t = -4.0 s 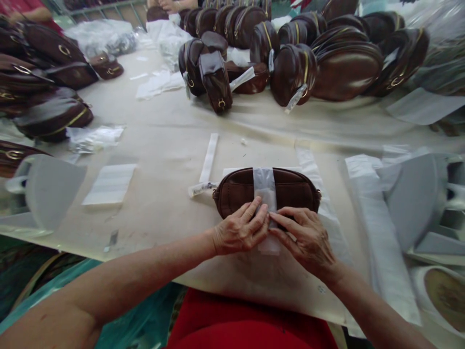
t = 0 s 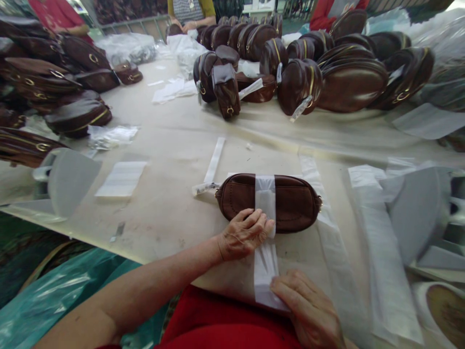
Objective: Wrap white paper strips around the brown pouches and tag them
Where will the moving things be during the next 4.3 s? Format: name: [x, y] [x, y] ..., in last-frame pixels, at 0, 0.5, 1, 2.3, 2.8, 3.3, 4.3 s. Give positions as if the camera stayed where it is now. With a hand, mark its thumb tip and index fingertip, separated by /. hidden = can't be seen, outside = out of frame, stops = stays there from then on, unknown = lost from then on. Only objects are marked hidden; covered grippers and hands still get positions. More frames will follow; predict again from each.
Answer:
white paper wrapping strip: [265, 230] [264, 204] [264, 196] [263, 188] [268, 196] [270, 195] [266, 195]
left hand: [263, 232]/[274, 224] [265, 246]/[270, 226] [263, 234]/[261, 234] [266, 226]/[272, 213] [267, 222]/[276, 215] [269, 222]/[278, 216] [267, 227]/[272, 214]
right hand: [290, 293]/[270, 292] [284, 232]/[270, 233] [268, 195]/[265, 199] [274, 193]/[279, 189] outside outside unknown

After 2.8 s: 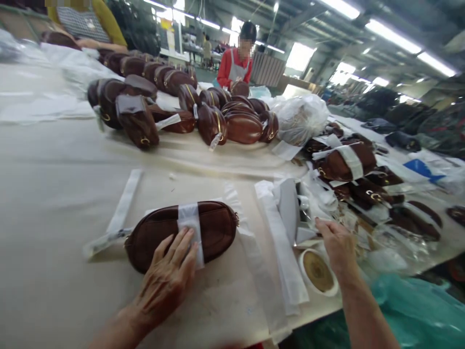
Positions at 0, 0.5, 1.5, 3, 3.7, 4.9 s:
brown oval leather pouch: [182, 238] [181, 236] [188, 235] [182, 230] [186, 231] [191, 235]
white paper wrapping strip: [190, 228] [190, 227] [188, 227] [182, 219] [183, 221] [190, 236]
narrow white foam strip: [125, 201] [125, 201] [125, 201] [125, 201] [125, 201] [146, 183]
left hand: [190, 258]/[199, 246] [192, 257]/[200, 247] [192, 263]/[196, 246] [190, 261]/[195, 245] [190, 264]/[191, 263] [136, 214]/[136, 209]

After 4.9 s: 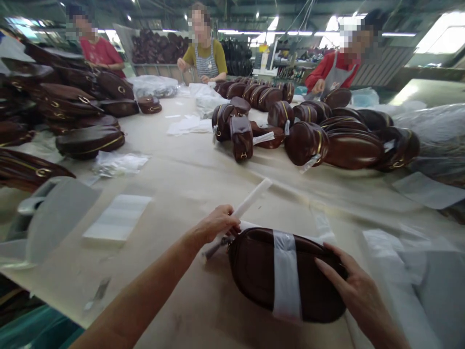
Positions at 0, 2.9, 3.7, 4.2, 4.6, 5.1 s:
brown oval leather pouch: [287, 274] [288, 274] [284, 241] [285, 218] stops
white paper wrapping strip: [286, 275] [288, 276] [286, 240] [286, 217] stops
narrow white foam strip: [249, 201] [214, 220] [214, 220] hidden hidden hidden
left hand: [239, 228]/[238, 223] [257, 288]/[283, 295] [255, 239]/[257, 223] [260, 209]/[254, 205] [259, 208]/[258, 206] [262, 211]/[260, 206]

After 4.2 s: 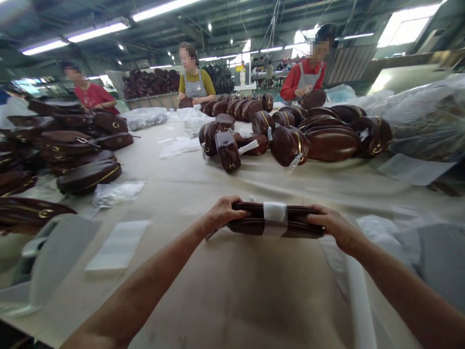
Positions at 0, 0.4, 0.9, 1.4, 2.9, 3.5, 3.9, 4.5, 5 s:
long white foam strip: [360, 301] [360, 301] [360, 301] [360, 301] [359, 218] [326, 220] [314, 220] [305, 218] [285, 214]
left hand: [249, 214]/[245, 212] [249, 214]/[248, 212] [251, 216]/[250, 211] [251, 215]/[250, 209] [248, 215]/[249, 210] [248, 215]/[249, 212] [248, 216]/[248, 214] [248, 216]/[247, 214] [234, 218]/[246, 204]
right hand: [305, 217]/[297, 213] [299, 218]/[297, 215] [312, 222]/[303, 213] [334, 237]/[337, 230] [353, 215]/[359, 218] [318, 217]/[311, 213] [317, 218]/[308, 218] [319, 221]/[312, 212] [296, 214]/[294, 212]

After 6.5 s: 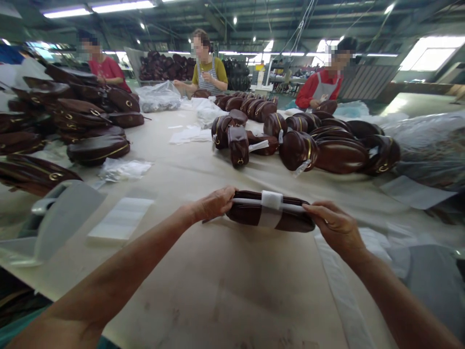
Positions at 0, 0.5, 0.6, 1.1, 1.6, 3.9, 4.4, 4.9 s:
brown oval leather pouch: [270, 210] [269, 243] [268, 242] [268, 244] [263, 241] [289, 313] stops
white paper wrapping strip: [270, 209] [271, 243] [271, 244] [270, 247] [266, 243] [306, 311] stops
long white foam strip: [283, 207] [254, 266] [255, 266] [258, 265] [261, 265] hidden hidden outside
left hand: [230, 202]/[237, 200] [241, 260]/[249, 215] [236, 277]/[249, 231] [247, 261]/[259, 246] unknown
right hand: [309, 212]/[300, 208] [293, 267]/[289, 230] [297, 282]/[293, 245] [284, 250]/[283, 228] [311, 251]/[308, 244] outside unknown

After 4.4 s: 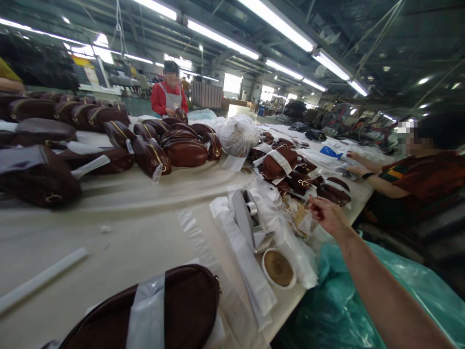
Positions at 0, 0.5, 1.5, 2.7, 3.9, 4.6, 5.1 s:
brown hang tag with string: [306, 221] [226, 247] outside [79, 344] outside outside outside
right hand: [308, 199]/[311, 202] [240, 223]/[241, 225] outside [102, 338]/[115, 273] [64, 323]/[69, 325] outside/[14, 339] outside

